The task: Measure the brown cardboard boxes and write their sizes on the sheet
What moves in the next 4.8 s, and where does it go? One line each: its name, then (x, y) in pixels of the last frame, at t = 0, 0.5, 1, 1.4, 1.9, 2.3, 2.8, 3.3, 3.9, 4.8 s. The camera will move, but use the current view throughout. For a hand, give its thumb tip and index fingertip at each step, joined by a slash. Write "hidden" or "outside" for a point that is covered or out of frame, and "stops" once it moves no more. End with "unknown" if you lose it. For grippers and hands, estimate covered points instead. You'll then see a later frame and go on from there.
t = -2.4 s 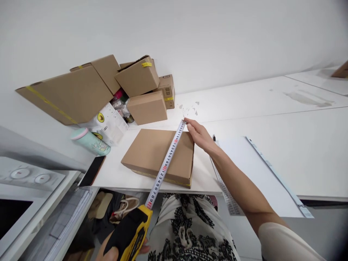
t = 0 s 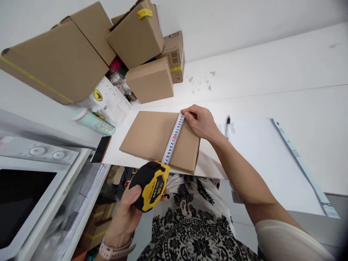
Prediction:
brown cardboard box with yellow tape: (161, 139) (161, 139) (156, 146) (160, 128) (166, 109) stops
yellow and black tape measure: (150, 186) (102, 184) (99, 159) (125, 170) (144, 156) (147, 159) (146, 159) (139, 118) (150, 114) (159, 99)
black and white pen: (228, 125) (228, 125) (228, 125) (228, 125) (228, 125) (228, 125) (228, 125) (228, 125) (231, 132) (260, 119)
left hand: (140, 183)/(149, 165) (79, 199)/(101, 168) (69, 165)/(95, 148) (101, 167)/(122, 153) (128, 146)/(146, 138) (138, 149)/(151, 142) (136, 153)/(151, 146) (148, 132)/(138, 98) (159, 119)/(154, 102) (240, 156)/(243, 143)
right hand: (186, 113)/(180, 115) (214, 119)/(211, 116) (192, 169)/(201, 131) (194, 131)/(203, 110) (191, 95)/(182, 90) (177, 95)/(177, 105) (178, 96)/(175, 101) (236, 109)/(232, 107) (223, 125)/(226, 121) (239, 118)/(238, 119)

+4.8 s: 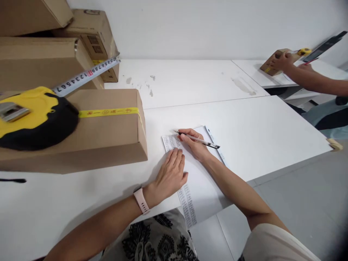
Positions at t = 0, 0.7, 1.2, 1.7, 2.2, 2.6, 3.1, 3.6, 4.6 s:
right hand: (181, 134)/(180, 133) (181, 139)/(189, 145) stops

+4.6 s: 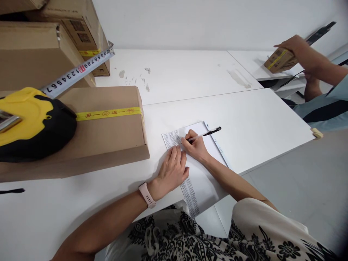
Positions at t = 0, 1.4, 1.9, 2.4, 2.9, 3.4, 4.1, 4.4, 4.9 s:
black and white pen: (201, 136) (203, 135) (202, 134) (202, 134) (202, 134) (202, 134) (203, 134) (208, 138) (176, 143)
left hand: (188, 166)/(184, 151) (187, 166)/(184, 151) (188, 165)/(183, 151) (188, 165)/(184, 151) (188, 166)/(183, 151) (188, 166)/(184, 151) (188, 166)/(183, 151) (188, 166)/(184, 152) (188, 174)/(196, 168)
right hand: (181, 139)/(188, 142) (182, 139)/(189, 142) (183, 138)/(189, 141) (183, 139)/(189, 141) (183, 138)/(189, 142) (183, 139)/(190, 141) (183, 138)/(190, 141) (189, 129)/(191, 131) (192, 130)/(183, 119)

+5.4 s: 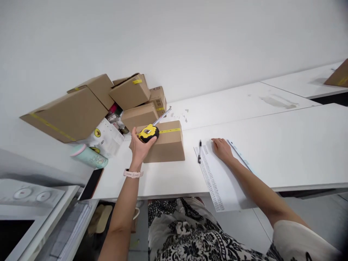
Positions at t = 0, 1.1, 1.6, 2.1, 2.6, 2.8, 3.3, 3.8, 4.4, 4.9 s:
brown cardboard box with yellow tape: (161, 143) (159, 141) (164, 160) (161, 162) stops
yellow and black tape measure: (148, 133) (124, 153) (123, 156) (136, 153) (134, 154) (135, 152) (110, 163) (108, 171) (109, 171) (109, 167)
left hand: (155, 138)/(135, 127) (111, 155)/(122, 147) (116, 154)/(122, 148) (133, 147)/(135, 148) (130, 144)/(134, 147) (131, 144)/(134, 147) (104, 154)/(107, 158) (101, 164)/(107, 166) (101, 165)/(107, 166) (102, 160)/(107, 162)
right hand: (215, 143)/(211, 141) (183, 153)/(181, 142) (190, 147)/(189, 142) (199, 148)/(196, 144) (186, 155)/(180, 146) (182, 159)/(178, 149) (185, 159)/(178, 151) (183, 158)/(176, 148) (183, 158)/(178, 143) (183, 159)/(179, 143)

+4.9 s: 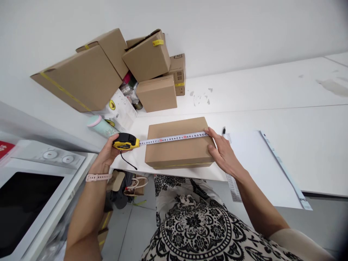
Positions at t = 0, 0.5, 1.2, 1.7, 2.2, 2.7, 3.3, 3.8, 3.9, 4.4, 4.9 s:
brown cardboard box with yellow tape: (179, 143) (179, 143) (179, 143) (179, 143) (179, 143) (179, 143) (179, 143) (179, 143) (178, 148) (172, 136) (166, 128)
yellow and black tape measure: (126, 142) (125, 142) (125, 158) (181, 206) (227, 226) (244, 254) (243, 255) (136, 193) (141, 186) (130, 154) (174, 184)
left hand: (119, 134)/(123, 137) (119, 135)/(124, 137) (118, 158)/(128, 149) (177, 222)/(190, 188) (240, 238)/(227, 207) outside/(238, 226) outside/(242, 230) (147, 199)/(138, 176) (142, 192)/(135, 176) (135, 159)/(128, 146) (167, 183)/(179, 168)
right hand: (209, 145)/(207, 127) (208, 146)/(216, 123) (217, 128)/(225, 105) (197, 106)/(191, 98) (193, 114)/(187, 115) (191, 117)/(186, 116) (189, 116)/(186, 114) (217, 146)/(212, 141) (214, 158)/(207, 147) (203, 132)/(206, 118) (194, 105)/(192, 100)

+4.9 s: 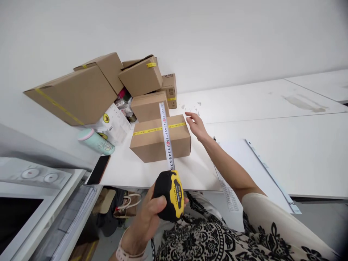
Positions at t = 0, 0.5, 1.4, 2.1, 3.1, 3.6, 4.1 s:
brown cardboard box with yellow tape: (161, 138) (161, 138) (161, 138) (161, 138) (159, 141) (167, 135) (173, 141)
yellow and black tape measure: (170, 196) (174, 195) (181, 203) (179, 199) (128, 165) (134, 141) (146, 136)
black and white pen: (214, 139) (214, 139) (214, 139) (214, 139) (214, 139) (214, 139) (214, 149)
left hand: (163, 195)/(174, 179) (165, 190)/(178, 183) (174, 199)/(188, 194) (172, 197)/(183, 184) (127, 166)/(125, 156) (136, 140)/(132, 135) (156, 140)/(142, 126)
right hand: (186, 117)/(184, 114) (169, 113)/(168, 118) (168, 118)/(168, 119) (169, 114)/(169, 117) (188, 148)/(187, 140) (190, 128)/(194, 130) (205, 126)/(205, 131)

